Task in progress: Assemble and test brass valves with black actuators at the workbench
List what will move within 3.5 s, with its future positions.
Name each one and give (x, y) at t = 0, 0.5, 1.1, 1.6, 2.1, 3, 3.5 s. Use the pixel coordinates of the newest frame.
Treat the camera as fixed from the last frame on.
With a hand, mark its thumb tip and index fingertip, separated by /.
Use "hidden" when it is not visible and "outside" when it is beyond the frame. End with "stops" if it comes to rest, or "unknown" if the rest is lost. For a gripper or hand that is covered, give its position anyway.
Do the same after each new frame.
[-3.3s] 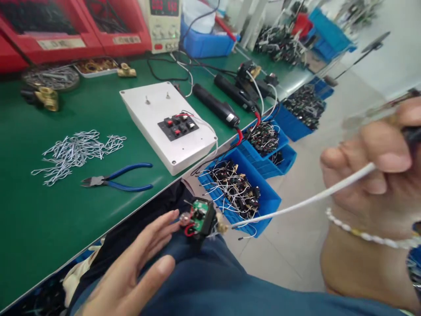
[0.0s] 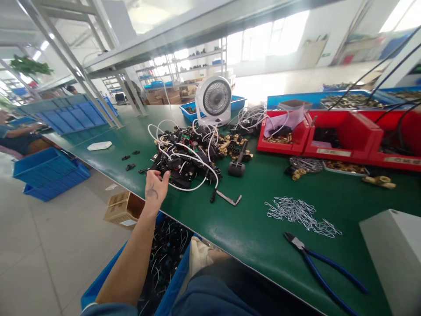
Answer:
black actuator with green circuit board and white cable: hidden (185, 182) (180, 203) (193, 205) (191, 206) (178, 202) (265, 252)
left hand: (168, 172)/(164, 173) (200, 183)/(198, 181) (263, 259)/(261, 248) (269, 263)/(274, 258) (269, 265)/(275, 258) (180, 208)/(172, 195) (269, 275)/(262, 230)

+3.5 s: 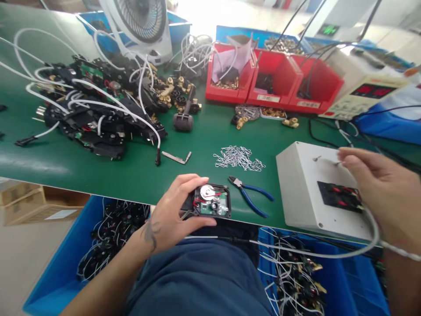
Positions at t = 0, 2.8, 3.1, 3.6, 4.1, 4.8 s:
black actuator with green circuit board and white cable: (210, 201) (220, 186) (220, 186) (221, 189) (225, 188) (229, 187)
brass valve with round black mount: hidden (185, 102) (221, 213) (242, 216) (235, 214) (235, 216)
left hand: (215, 217)/(209, 180) (190, 114)/(191, 99) (221, 224)/(232, 200) (223, 195)/(219, 173) (225, 189)/(224, 173) (223, 194)/(231, 156)
right hand: (346, 157)/(341, 152) (223, 228)/(213, 211) (227, 222)/(218, 198) (247, 223)/(240, 201) (242, 231)/(234, 204) (232, 223)/(235, 200)

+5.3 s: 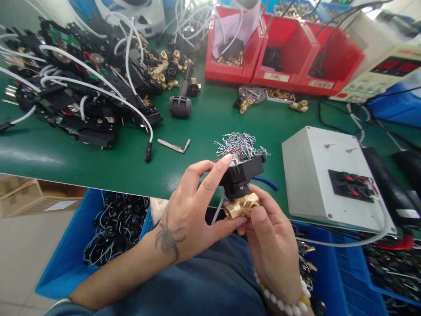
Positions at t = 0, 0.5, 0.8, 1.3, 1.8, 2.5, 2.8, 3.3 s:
black actuator with green circuit board and white cable: (241, 170) (248, 191) (221, 169) (214, 166) (215, 166) (215, 166) (223, 167) (226, 173)
brass valve with round black mount: (241, 205) (256, 233) (228, 196) (222, 189) (222, 190) (222, 189) (228, 193) (232, 196)
small metal retaining clip: hidden hidden hidden hidden hidden (249, 151) (247, 162) (241, 168)
left hand: (239, 211)/(229, 158) (250, 230)/(239, 180) (228, 202)/(216, 164) (223, 195)/(210, 158) (222, 195)/(211, 159) (223, 196)/(211, 158) (230, 199)/(217, 160) (235, 202)/(224, 162)

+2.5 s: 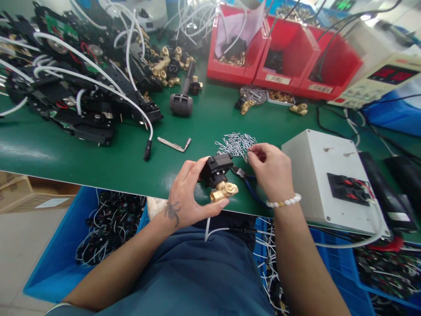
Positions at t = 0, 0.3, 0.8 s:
black actuator with green circuit board and white cable: (218, 167) (225, 167) (228, 174)
brass valve with round black mount: (224, 190) (230, 194) (234, 197)
small metal retaining clip: (250, 152) (250, 163) (244, 169)
left hand: (224, 197)/(213, 158) (231, 200)/(219, 161) (236, 204)/(226, 162)
right hand: (250, 155)/(246, 153) (256, 160)/(255, 160) (252, 170)/(250, 166)

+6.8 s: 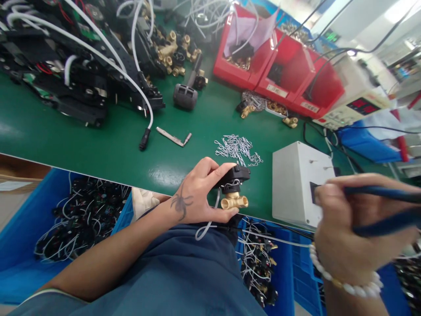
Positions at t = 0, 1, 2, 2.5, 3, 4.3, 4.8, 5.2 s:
blue-handled cutting pliers: (387, 209) (387, 196) (287, 190) (264, 199) (366, 206) (296, 198) (381, 217) (285, 200)
left hand: (232, 206)/(237, 165) (232, 207)/(237, 166) (235, 204)/(237, 163) (237, 205)/(234, 186) (239, 204)/(232, 185) (236, 204)/(228, 185) stops
right hand: (306, 188)/(310, 171) (313, 183)/(315, 173) (271, 192)/(265, 181) (240, 209)/(236, 184) (266, 202)/(264, 178) (288, 196)/(284, 188) (310, 195)/(312, 183) (290, 200)/(286, 191)

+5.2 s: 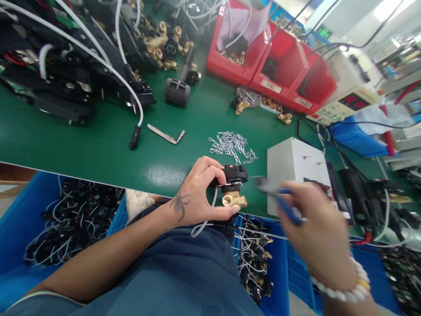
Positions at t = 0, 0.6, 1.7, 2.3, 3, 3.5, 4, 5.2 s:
blue-handled cutting pliers: (280, 196) (398, 214) (395, 218) (280, 195) (278, 195) (339, 209) (251, 195) (251, 180)
left hand: (233, 204)/(223, 186) (234, 204)/(221, 187) (233, 204)/(220, 188) (233, 204)/(219, 187) (233, 205)/(219, 188) (234, 205)/(218, 188) (233, 205)/(217, 188) (238, 212)/(226, 192)
right hand: (285, 196)/(281, 187) (323, 187)/(331, 173) (313, 189)/(317, 180) (283, 193)/(277, 185) (283, 196)/(276, 189) (293, 193)/(292, 183) (267, 199)/(259, 196) (250, 186)/(245, 159)

